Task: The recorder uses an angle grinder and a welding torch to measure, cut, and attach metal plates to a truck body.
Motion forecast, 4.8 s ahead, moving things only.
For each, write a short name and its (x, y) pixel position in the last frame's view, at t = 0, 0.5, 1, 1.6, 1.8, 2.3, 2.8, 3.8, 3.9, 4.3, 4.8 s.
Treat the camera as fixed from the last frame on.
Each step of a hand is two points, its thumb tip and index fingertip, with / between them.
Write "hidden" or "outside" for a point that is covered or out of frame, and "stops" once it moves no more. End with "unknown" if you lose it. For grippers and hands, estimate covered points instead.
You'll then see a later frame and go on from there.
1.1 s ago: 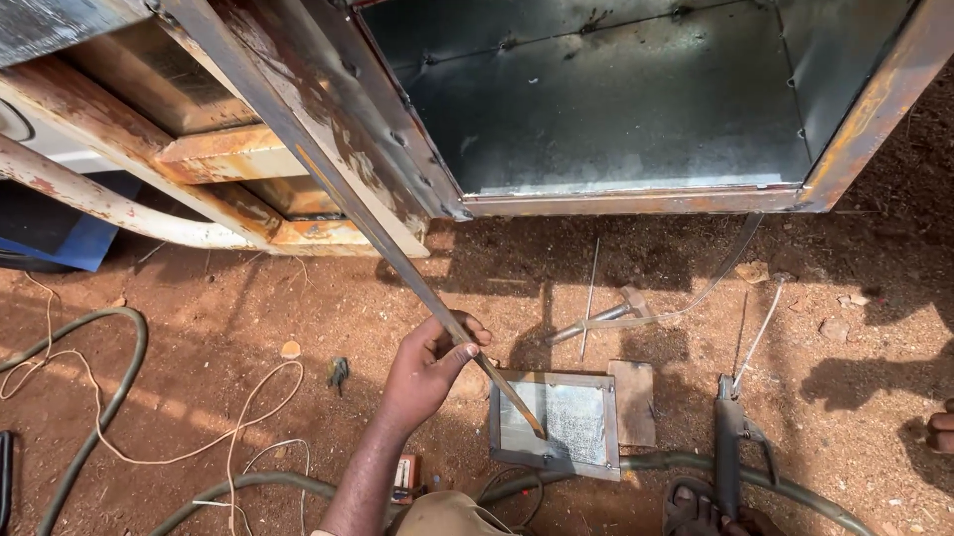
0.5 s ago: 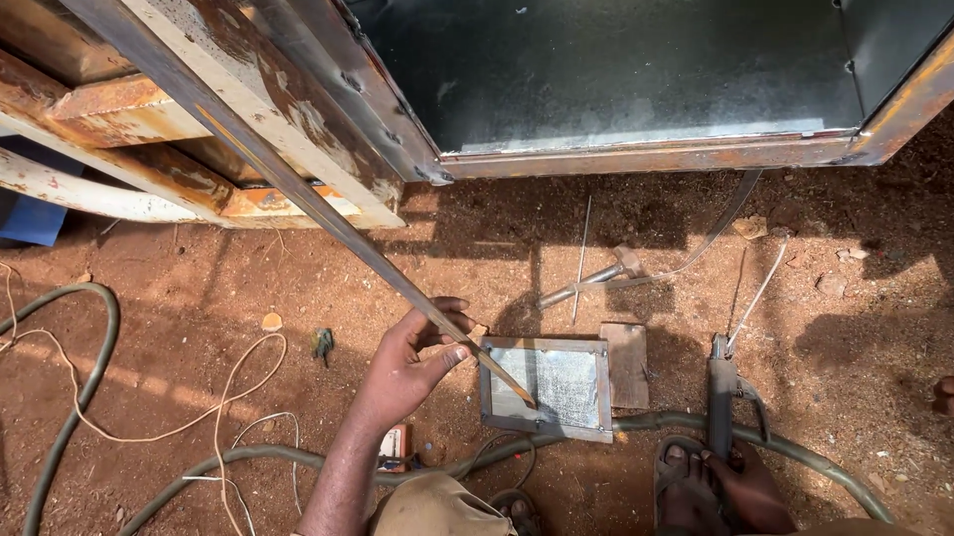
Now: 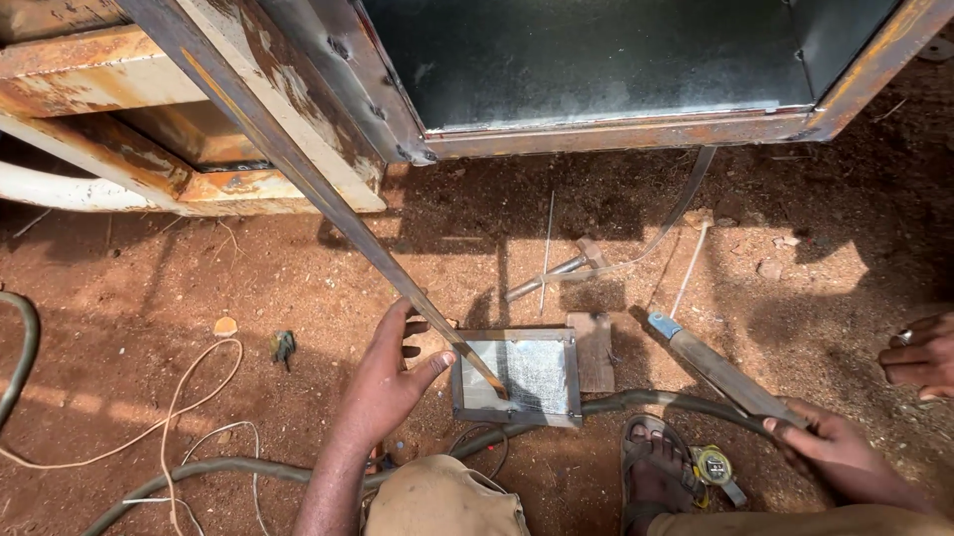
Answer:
long rusty flat metal bar: (340, 220) (369, 202) (312, 191) (310, 240) (305, 246) (302, 263) (286, 265) (261, 271) (262, 270) (270, 252) (284, 269)
welding electrode holder with cable: (718, 372) (693, 350) (667, 321) (651, 348) stops
small framed metal plate: (516, 377) (516, 377) (516, 377) (516, 377) (516, 377) (510, 383) (520, 376) (510, 351) (510, 351) (508, 352) (501, 347)
left hand: (453, 356)/(410, 296) (443, 390)/(408, 335) (436, 361)/(417, 315) (402, 309)/(414, 293) (390, 302)/(409, 296) (374, 302)/(394, 300) (355, 303)/(377, 301) (325, 296)/(348, 288) (328, 294)/(348, 285) (342, 282)/(360, 278) (339, 285)/(357, 278)
right hand: (769, 431)/(775, 421) (740, 375)/(753, 364) (692, 362)/(706, 340) (590, 421)/(590, 422) (559, 450)/(553, 441) (533, 426)/(533, 423) (556, 411)/(549, 414) (543, 393)/(532, 395) (542, 391)/(531, 395) (539, 392)/(527, 397) (530, 394)/(523, 395)

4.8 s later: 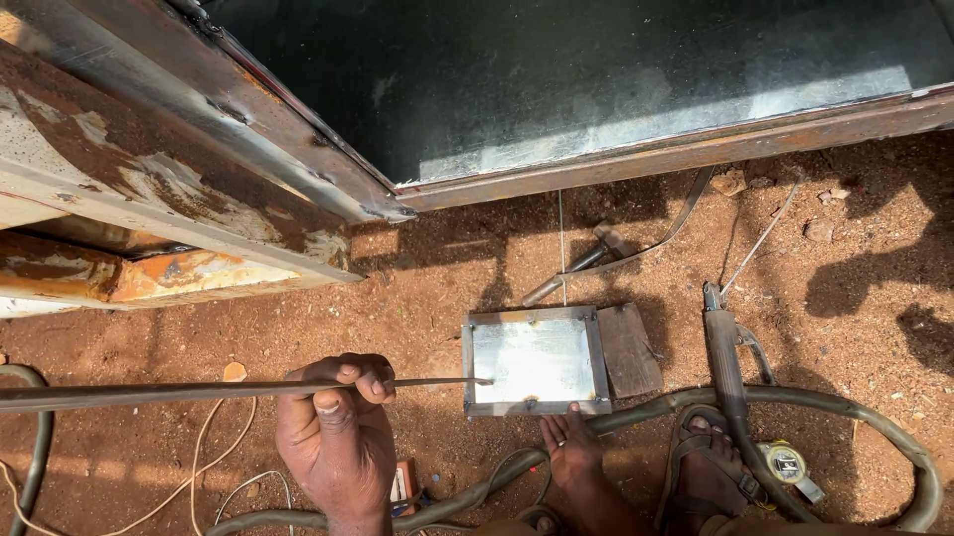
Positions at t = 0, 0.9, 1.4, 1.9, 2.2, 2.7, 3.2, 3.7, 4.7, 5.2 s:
long rusty flat metal bar: (246, 390) (232, 395) (247, 388) (239, 352) (240, 289) (240, 257) (287, 294) (327, 325) (326, 298) (325, 276)
welding electrode holder with cable: (723, 354) (723, 354) (723, 354) (723, 354) (723, 354) (737, 370) (719, 400) (700, 406) (637, 384) outside
left hand: (325, 397)/(350, 373) (357, 396)/(378, 375) (393, 394)/(406, 377) (391, 382)/(403, 368) (410, 376)/(414, 366) (401, 392)/(365, 351) (372, 396)/(293, 343) (364, 373)/(353, 356) (370, 380)/(346, 335) (392, 395)/(352, 360)
right hand: (575, 410)/(567, 409) (570, 408)/(561, 406) (568, 407)/(551, 409) (567, 411)/(556, 414) (609, 389)/(604, 391) (718, 393)/(755, 392) (727, 385)/(709, 388) (709, 405)/(689, 394) (674, 291)/(622, 304) (617, 441)/(574, 425)

